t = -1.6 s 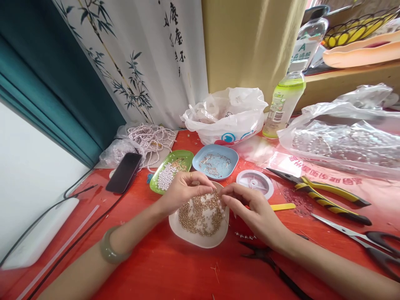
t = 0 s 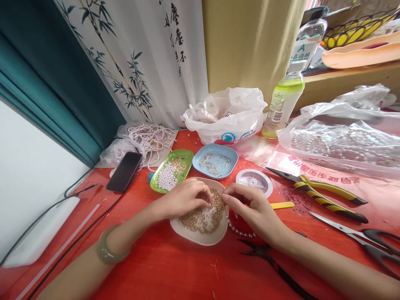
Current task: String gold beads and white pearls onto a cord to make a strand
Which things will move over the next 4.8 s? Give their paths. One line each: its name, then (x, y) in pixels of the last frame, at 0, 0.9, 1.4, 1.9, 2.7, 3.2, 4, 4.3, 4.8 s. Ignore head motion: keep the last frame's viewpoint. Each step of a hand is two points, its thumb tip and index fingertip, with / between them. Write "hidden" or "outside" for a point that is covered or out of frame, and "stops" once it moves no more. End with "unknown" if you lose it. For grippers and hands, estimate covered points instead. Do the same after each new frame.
beaded cord strand: (238, 232) (235, 215) (245, 210) (242, 219) (239, 231) (239, 231) (239, 231) (240, 228) (243, 223)
left hand: (209, 205)/(211, 204) (211, 207)/(212, 210) (215, 190)/(214, 189) (216, 190)/(214, 188) (216, 189)/(216, 187) (216, 188)/(217, 187) (210, 180)/(215, 176) (185, 168)/(188, 168) (177, 180)/(177, 180)
right hand: (223, 195)/(223, 207) (238, 174)/(238, 184) (260, 157)/(255, 170) unknown

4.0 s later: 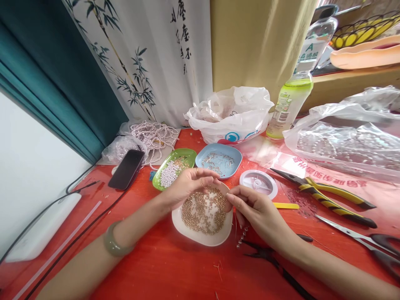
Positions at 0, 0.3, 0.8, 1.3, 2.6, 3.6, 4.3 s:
beaded cord strand: (244, 232) (245, 230) (249, 225) (251, 225) (239, 238) (236, 237) (236, 234)
white pearl: hidden hidden hidden hidden (217, 188) (223, 199) (224, 194)
left hand: (215, 180)/(219, 176) (188, 167)/(191, 167) (179, 179)/(180, 179) (183, 173)/(184, 173) (219, 189)/(216, 185) (224, 199)/(222, 181) (194, 178)/(195, 179)
right hand: (227, 194)/(228, 208) (234, 184)/(233, 193) (250, 177)/(245, 183) (237, 184)/(235, 192) (224, 207)/(227, 219) (223, 202)/(226, 215) (225, 198)/(226, 210)

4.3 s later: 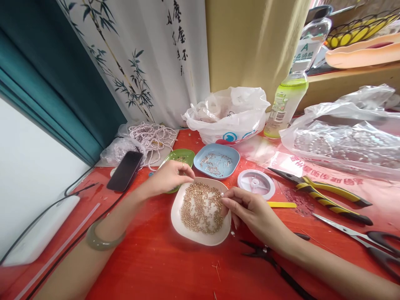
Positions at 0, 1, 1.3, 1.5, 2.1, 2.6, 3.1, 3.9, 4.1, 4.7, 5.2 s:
beaded cord strand: (233, 233) (233, 235) (234, 238) (234, 243) (235, 247) (235, 248) (235, 247) (234, 244) (234, 244) (234, 245) (235, 248)
white pearl: hidden hidden hidden hidden hidden hidden hidden hidden hidden (195, 166) (214, 186)
left hand: (192, 179)/(193, 180) (199, 206)/(200, 207) (212, 193)/(211, 194) (216, 190)/(215, 192) (216, 191)/(216, 191) (216, 190)/(215, 191) (217, 196)/(217, 191) (176, 168)/(177, 168) (179, 170)/(180, 170) (197, 169)/(195, 167) (214, 187)/(214, 185)
right hand: (223, 198)/(224, 210) (222, 200)/(223, 212) (221, 202)/(222, 213) (221, 206)/(223, 217) (221, 210)/(225, 220) (221, 210)/(225, 221) (221, 208)/(224, 219) (220, 205)/(223, 218) (220, 206)/(222, 218) (220, 206)/(223, 218) (221, 209)/(224, 221)

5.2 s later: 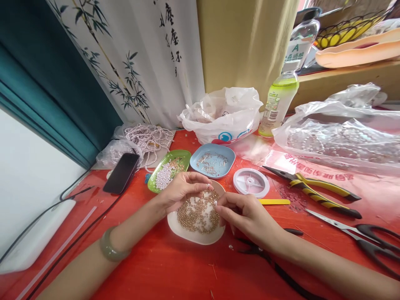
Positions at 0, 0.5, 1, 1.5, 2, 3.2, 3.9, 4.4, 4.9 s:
beaded cord strand: (230, 246) (230, 246) (230, 242) (227, 230) (228, 232) (229, 234) stops
white pearl: (209, 186) (211, 190) (214, 196) hidden hidden hidden hidden hidden hidden
left hand: (210, 187)/(209, 184) (212, 192)/(212, 188) (215, 200)/(215, 192) (211, 216)/(216, 214) (211, 214)/(217, 220) (211, 212)/(217, 211) (212, 209)/(213, 207) (212, 218)/(216, 217) (215, 209)/(218, 212)
right hand: (216, 208)/(220, 219) (216, 207)/(220, 219) (216, 204)/(218, 216) (220, 196)/(220, 207) (219, 197)/(219, 208) stops

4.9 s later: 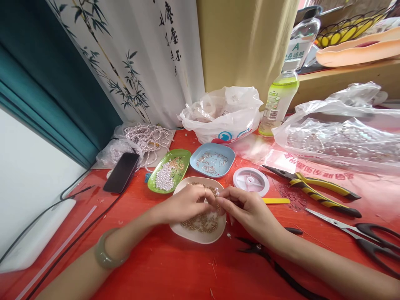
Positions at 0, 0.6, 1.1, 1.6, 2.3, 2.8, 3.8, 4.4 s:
beaded cord strand: (228, 235) (229, 242) stops
left hand: (214, 208)/(217, 211) (212, 189)/(212, 188) (212, 189)/(210, 186) (212, 190)/(211, 187) (213, 193)/(209, 187) (181, 168)/(183, 168) (185, 166)/(184, 167) (211, 188)/(211, 185)
right hand: (217, 198)/(216, 208) (217, 205)/(218, 216) stops

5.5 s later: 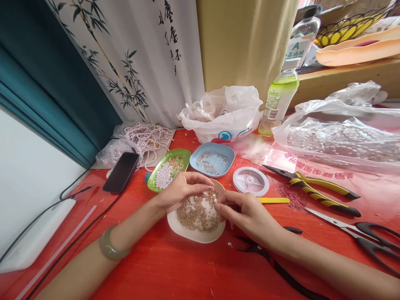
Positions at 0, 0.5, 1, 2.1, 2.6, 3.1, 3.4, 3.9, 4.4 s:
left hand: (212, 188)/(212, 186) (211, 188)/(212, 186) (211, 188)/(213, 186) (213, 192)/(212, 193) (214, 192)/(213, 194) (211, 204)/(216, 200) (210, 203)/(212, 205) (213, 190)/(213, 191) (210, 217)/(217, 211)

